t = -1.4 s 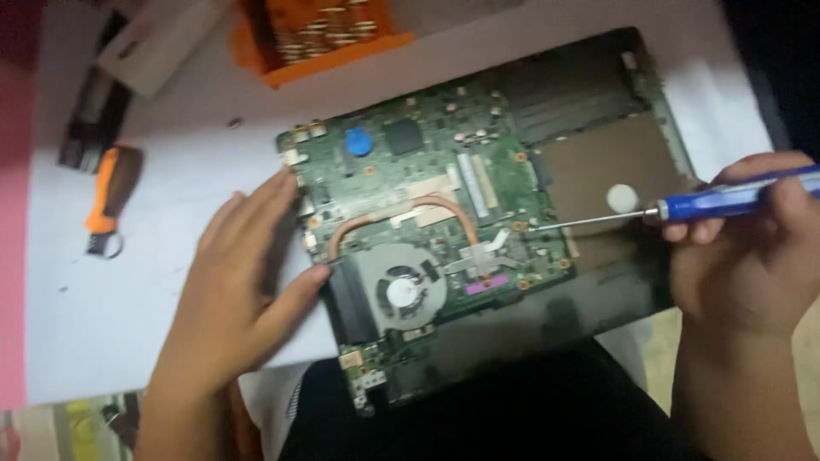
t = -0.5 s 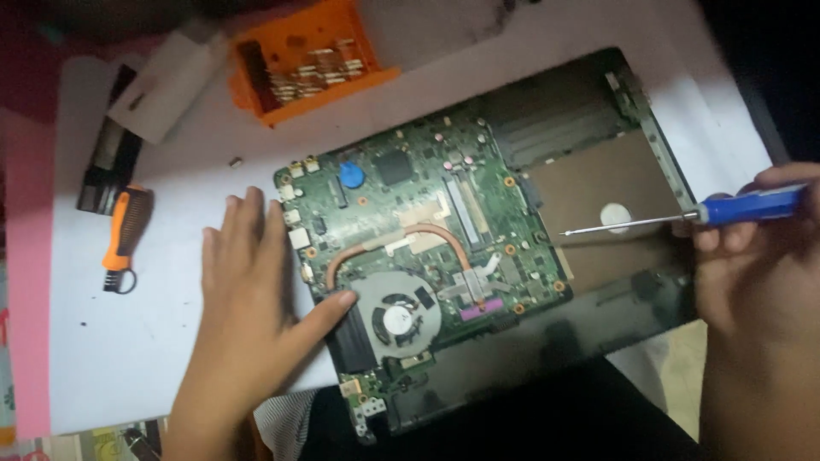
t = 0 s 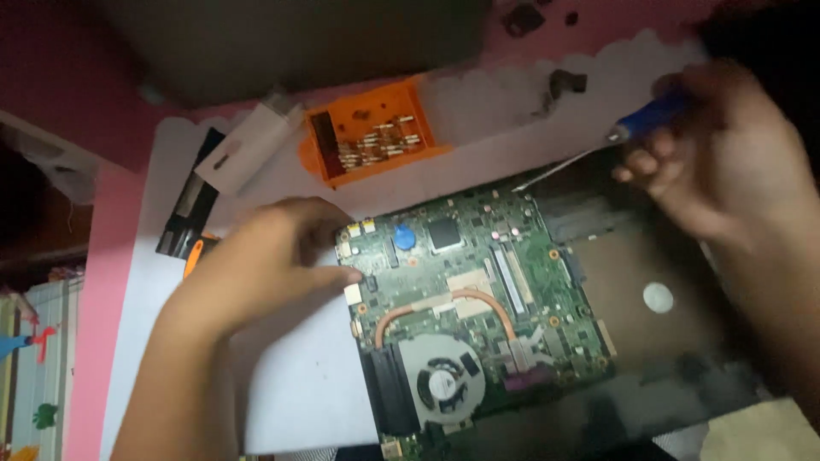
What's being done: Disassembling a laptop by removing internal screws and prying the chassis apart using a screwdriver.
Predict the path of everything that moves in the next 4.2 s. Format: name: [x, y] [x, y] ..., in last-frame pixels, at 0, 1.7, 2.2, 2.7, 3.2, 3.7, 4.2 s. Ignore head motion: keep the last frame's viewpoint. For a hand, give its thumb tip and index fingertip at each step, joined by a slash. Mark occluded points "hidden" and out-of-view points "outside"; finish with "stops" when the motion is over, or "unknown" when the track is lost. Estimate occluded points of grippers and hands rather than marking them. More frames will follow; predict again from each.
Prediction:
blue-handled screwdriver: [638, 124] [620, 176] [571, 177] [600, 161] [608, 159] [601, 165] [603, 164]
open laptop base with green motherboard: [545, 314] [527, 300] [529, 304] [534, 302] stops
left hand: [354, 279]/[349, 228] [326, 267]/[332, 231] [342, 302]/[343, 233] [341, 304]/[350, 228] [344, 302]/[351, 227] stops
right hand: [691, 72]/[661, 95] [683, 158]/[656, 166] [608, 132]/[584, 137] [626, 105]/[617, 132] [627, 106]/[616, 123] [624, 110]/[617, 127] [621, 110]/[627, 131]

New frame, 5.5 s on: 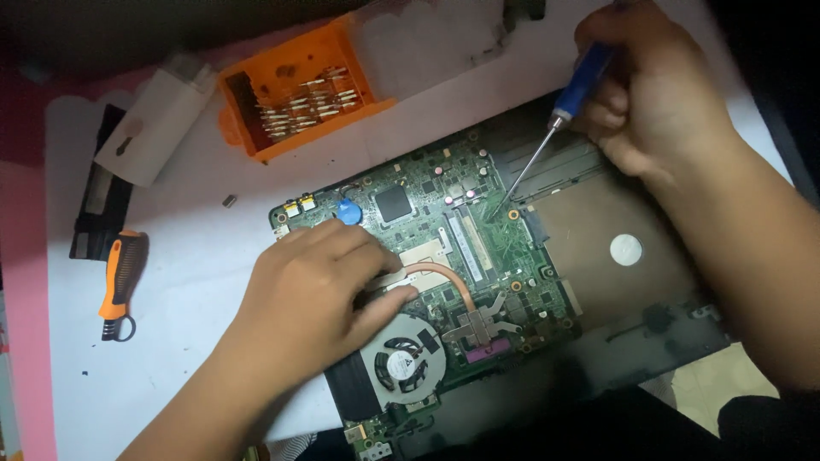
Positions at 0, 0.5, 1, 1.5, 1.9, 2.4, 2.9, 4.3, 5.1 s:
blue-handled screwdriver: [571, 100] [570, 107] [570, 121] [569, 145] [560, 161] [566, 149] [559, 173] [528, 194] [549, 149]
left hand: [412, 290]/[389, 275] [404, 289]/[383, 276] [405, 287]/[395, 280] [422, 339]/[429, 292] [428, 350]/[437, 282] [503, 408]/[513, 329] [412, 443]/[387, 342] [472, 389]/[444, 336] [454, 330]/[445, 328]
right hand: [595, 24]/[605, 58] [584, 39]/[613, 82] [577, 51]/[588, 84] [569, 79]/[559, 106] [562, 98]/[546, 121] [566, 88]/[575, 123] [565, 123]/[541, 129] [564, 158]/[522, 162] [591, 97]/[551, 110]

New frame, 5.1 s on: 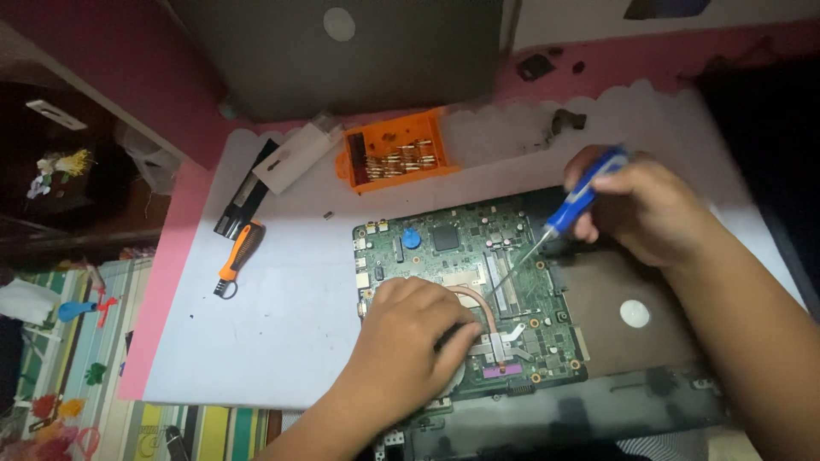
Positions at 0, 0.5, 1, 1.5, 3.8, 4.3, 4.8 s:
blue-handled screwdriver: [566, 214] [669, 126] [773, 90] [730, 250] hidden [757, 254] [757, 254]
black laptop screen panel with hinges: [775, 173] [775, 173] [775, 173] [775, 173] hidden outside outside
left hand: [475, 328]/[469, 327] [506, 142]/[505, 146] [467, 293]/[475, 229] outside/[421, 338] outside/[451, 409] outside outside
right hand: [597, 182]/[571, 188] [727, 114]/[705, 130] outside [735, 292]/[767, 271] unknown

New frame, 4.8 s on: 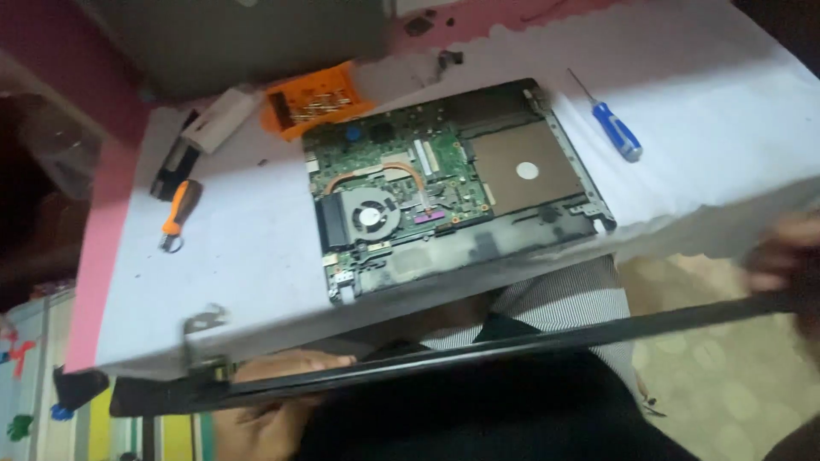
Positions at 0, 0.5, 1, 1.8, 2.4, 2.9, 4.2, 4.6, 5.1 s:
black laptop screen panel with hinges: [474, 352] [514, 278] [492, 260] [493, 259] [500, 254] [503, 246] [498, 255] [490, 241] [487, 240]
left hand: [312, 381]/[332, 371] [373, 354]/[376, 344] [352, 342]/[349, 341] [355, 340]/[345, 366] [351, 340]/[342, 376] [355, 332]/[358, 370] [357, 341]/[350, 373] [357, 323]/[370, 343] [359, 322]/[369, 340]
right hand: [764, 315]/[765, 253] [621, 270]/[642, 245] [603, 246]/[632, 233] [599, 244]/[634, 200] [607, 244]/[618, 205] [602, 245]/[615, 204] [605, 255]/[620, 218] [604, 249]/[619, 212] [607, 244]/[618, 211]

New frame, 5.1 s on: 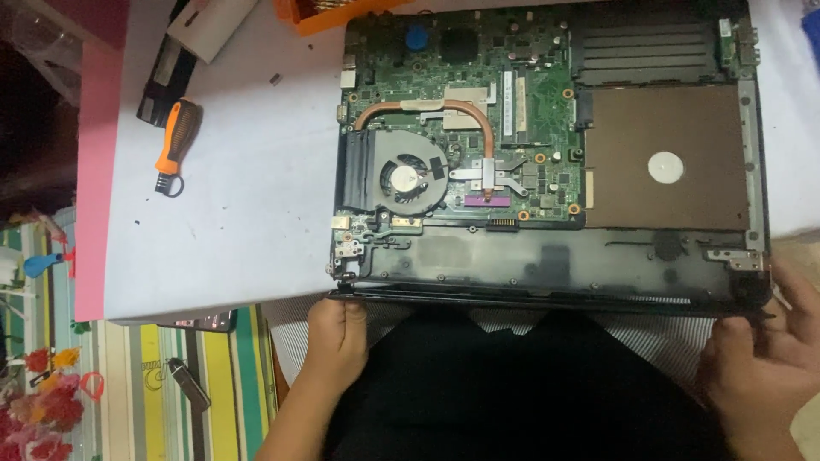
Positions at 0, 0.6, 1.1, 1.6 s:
black laptop screen panel with hinges: [548, 302] [519, 304] [507, 305] [533, 307]
left hand: [355, 302]/[367, 316] [347, 296]/[352, 321] [343, 302]/[347, 321] [327, 325]/[347, 312]
right hand: [732, 313]/[775, 267] [720, 313]/[785, 271] [724, 318]/[772, 262] [721, 320]/[743, 287]

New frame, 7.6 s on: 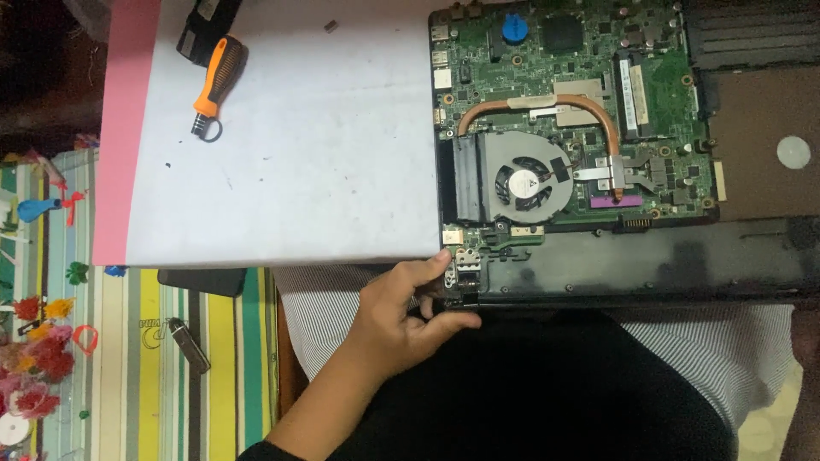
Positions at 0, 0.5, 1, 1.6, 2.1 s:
left hand: [477, 326]/[446, 260] [471, 322]/[441, 257] [467, 316]/[436, 251] stops

